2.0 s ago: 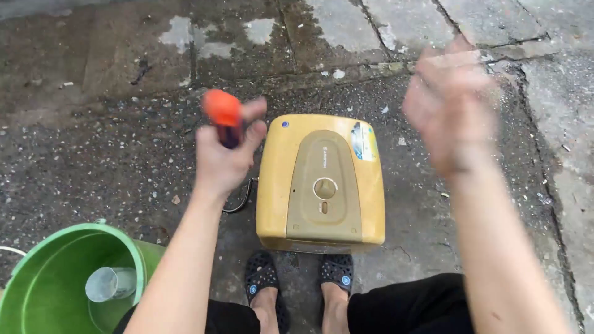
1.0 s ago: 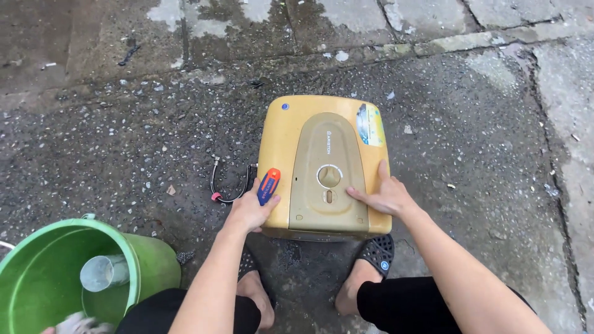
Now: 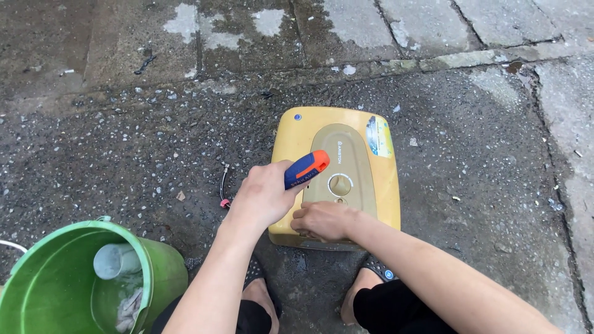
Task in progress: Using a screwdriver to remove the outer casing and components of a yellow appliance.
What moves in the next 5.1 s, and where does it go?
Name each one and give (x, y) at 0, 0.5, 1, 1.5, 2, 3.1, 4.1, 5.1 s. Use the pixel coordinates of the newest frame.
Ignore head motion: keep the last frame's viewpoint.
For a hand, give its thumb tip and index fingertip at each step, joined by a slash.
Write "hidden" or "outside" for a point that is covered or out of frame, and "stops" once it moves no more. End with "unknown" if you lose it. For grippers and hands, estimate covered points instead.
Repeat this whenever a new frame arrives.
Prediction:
orange and blue screwdriver: (299, 173) (301, 172) (308, 173) (312, 175) (310, 174) (310, 175) (318, 177) (316, 171)
left hand: (302, 185)/(294, 175) (300, 187)/(298, 173) (306, 186)/(304, 176) (310, 191)/(310, 179) (304, 189)/(304, 179) (302, 190)/(303, 179) (319, 190)/(311, 186) (330, 182)/(315, 179)
right hand: (309, 228)/(306, 228) (304, 227)/(309, 230) (353, 188)/(349, 180) (348, 195)/(347, 188) (333, 192)/(336, 174) (332, 194)/(339, 179) (337, 184)/(337, 176) (338, 198)/(339, 190)

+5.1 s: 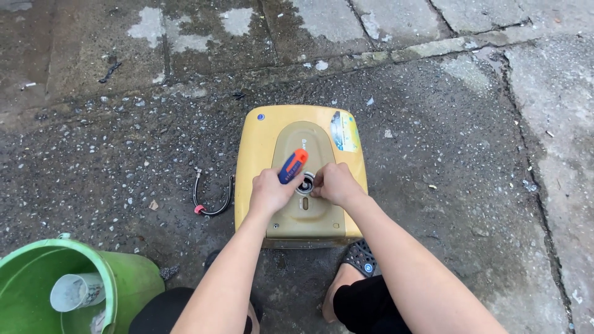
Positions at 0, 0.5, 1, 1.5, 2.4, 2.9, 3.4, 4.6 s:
orange and blue screwdriver: (290, 171) (276, 182) (282, 174) (274, 169) (289, 185) (286, 201) (288, 197) (291, 189)
round control knob: (305, 182) (305, 167) (306, 166) (303, 166) (309, 194) (304, 214) (306, 207) (311, 200)
left hand: (303, 180)/(290, 179) (298, 161)/(302, 178) (303, 166)/(303, 179) (295, 163)/(292, 175) (299, 191)/(297, 205) (293, 213)/(288, 224) (296, 207)/(292, 222) (299, 198)/(295, 208)
right hand: (315, 196)/(316, 188) (323, 165)/(327, 151) (317, 173)/(310, 158) (348, 221)/(341, 209) (330, 237)/(339, 223) (340, 230)/(352, 220) (330, 235)/(344, 223) (339, 226)/(356, 219)

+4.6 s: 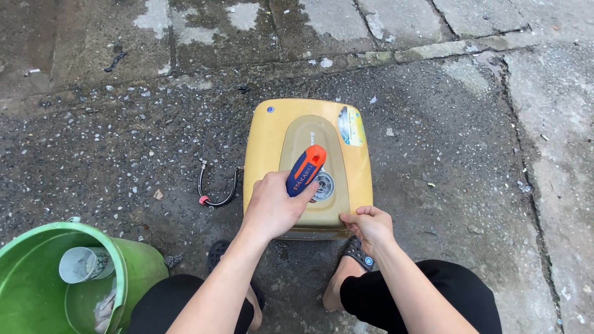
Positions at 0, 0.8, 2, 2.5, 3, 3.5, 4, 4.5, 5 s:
orange and blue screwdriver: (303, 175) (304, 176) (308, 174) (295, 162) (283, 160) (268, 158) (269, 158) (278, 165) (291, 165)
round control knob: (321, 186) (319, 191) (327, 190) (320, 179) (310, 172) (299, 162) (301, 163) (306, 174) (319, 172)
left hand: (310, 184)/(305, 193) (310, 187)/(303, 199) (321, 185)/(313, 196) (323, 178)/(312, 179) (311, 167)/(301, 170) (302, 158)/(290, 163) (303, 157)/(291, 161) (305, 164)/(294, 168) (311, 174)/(304, 176)
right hand: (341, 217)/(357, 211) (339, 186)/(345, 176) (331, 191)/(333, 183) (404, 241)/(394, 235) (449, 314)/(436, 297) (313, 238)/(318, 175) (321, 236)/(321, 185) (303, 218)/(316, 175) (327, 174)/(320, 161)

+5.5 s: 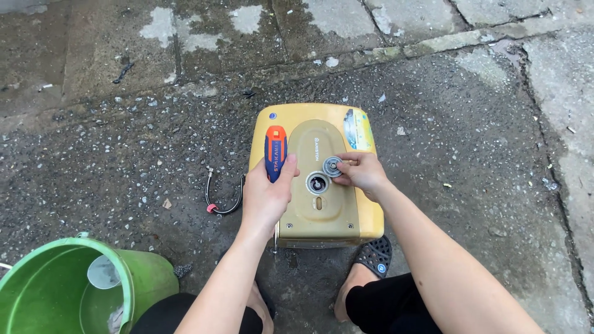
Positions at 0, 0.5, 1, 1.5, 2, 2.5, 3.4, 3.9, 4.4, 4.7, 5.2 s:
orange and blue screwdriver: (275, 165) (272, 163) (276, 167) (290, 194) (297, 204) (306, 201) (299, 205) (294, 207) (298, 210) (295, 211) (294, 206)
left hand: (292, 153)/(295, 170) (292, 151)/(295, 170) (297, 165)/(299, 158) (294, 211)/(299, 166) (290, 222)/(307, 197) (300, 219)/(311, 198) (305, 219)/(302, 195) (301, 212)/(299, 194) (302, 213)/(305, 198) (288, 223)/(306, 196) (289, 219)/(299, 194)
right hand: (338, 164)/(336, 156) (333, 154)/(338, 151) (296, 224)/(293, 223) (297, 223)/(302, 222) (296, 224)/(296, 215) (293, 226)/(296, 217) (305, 219)/(300, 200) outside outside/(579, 120) (324, 229)/(314, 169) (295, 234)/(301, 212)

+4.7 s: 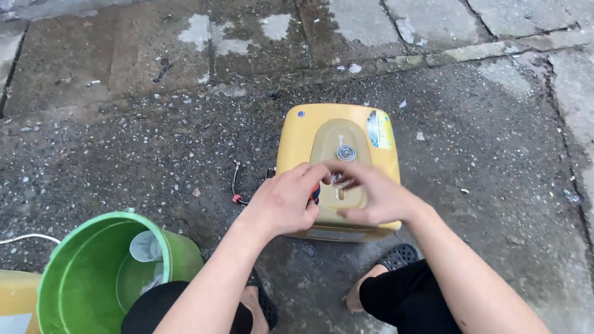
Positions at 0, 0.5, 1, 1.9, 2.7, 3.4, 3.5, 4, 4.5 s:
left hand: (309, 203)/(326, 181) (310, 202)/(319, 180) (323, 206)/(317, 173) (313, 209)/(328, 183) (322, 205)/(330, 186) (325, 202)/(323, 182) (331, 199)/(315, 183) (312, 205)/(326, 191) (308, 207)/(324, 190)
right hand: (342, 210)/(335, 155) (314, 219)/(320, 200) (320, 212)/(328, 211) (319, 214)/(322, 210) (320, 211)/(319, 208) (319, 212)/(318, 207) (318, 212)/(316, 208) stops

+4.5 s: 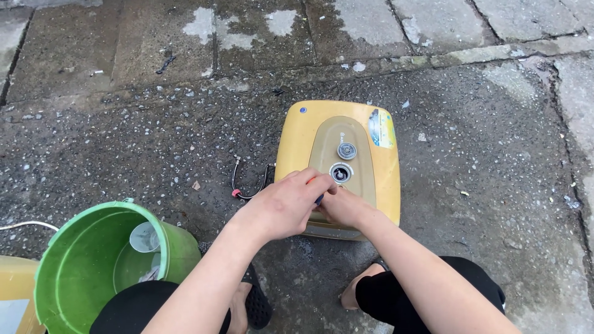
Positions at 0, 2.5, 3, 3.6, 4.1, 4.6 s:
right hand: (317, 208)/(316, 201) (316, 208)/(321, 190) (314, 206)/(319, 190) (313, 211)/(318, 198) (314, 217)/(320, 206) (315, 217)/(323, 215)

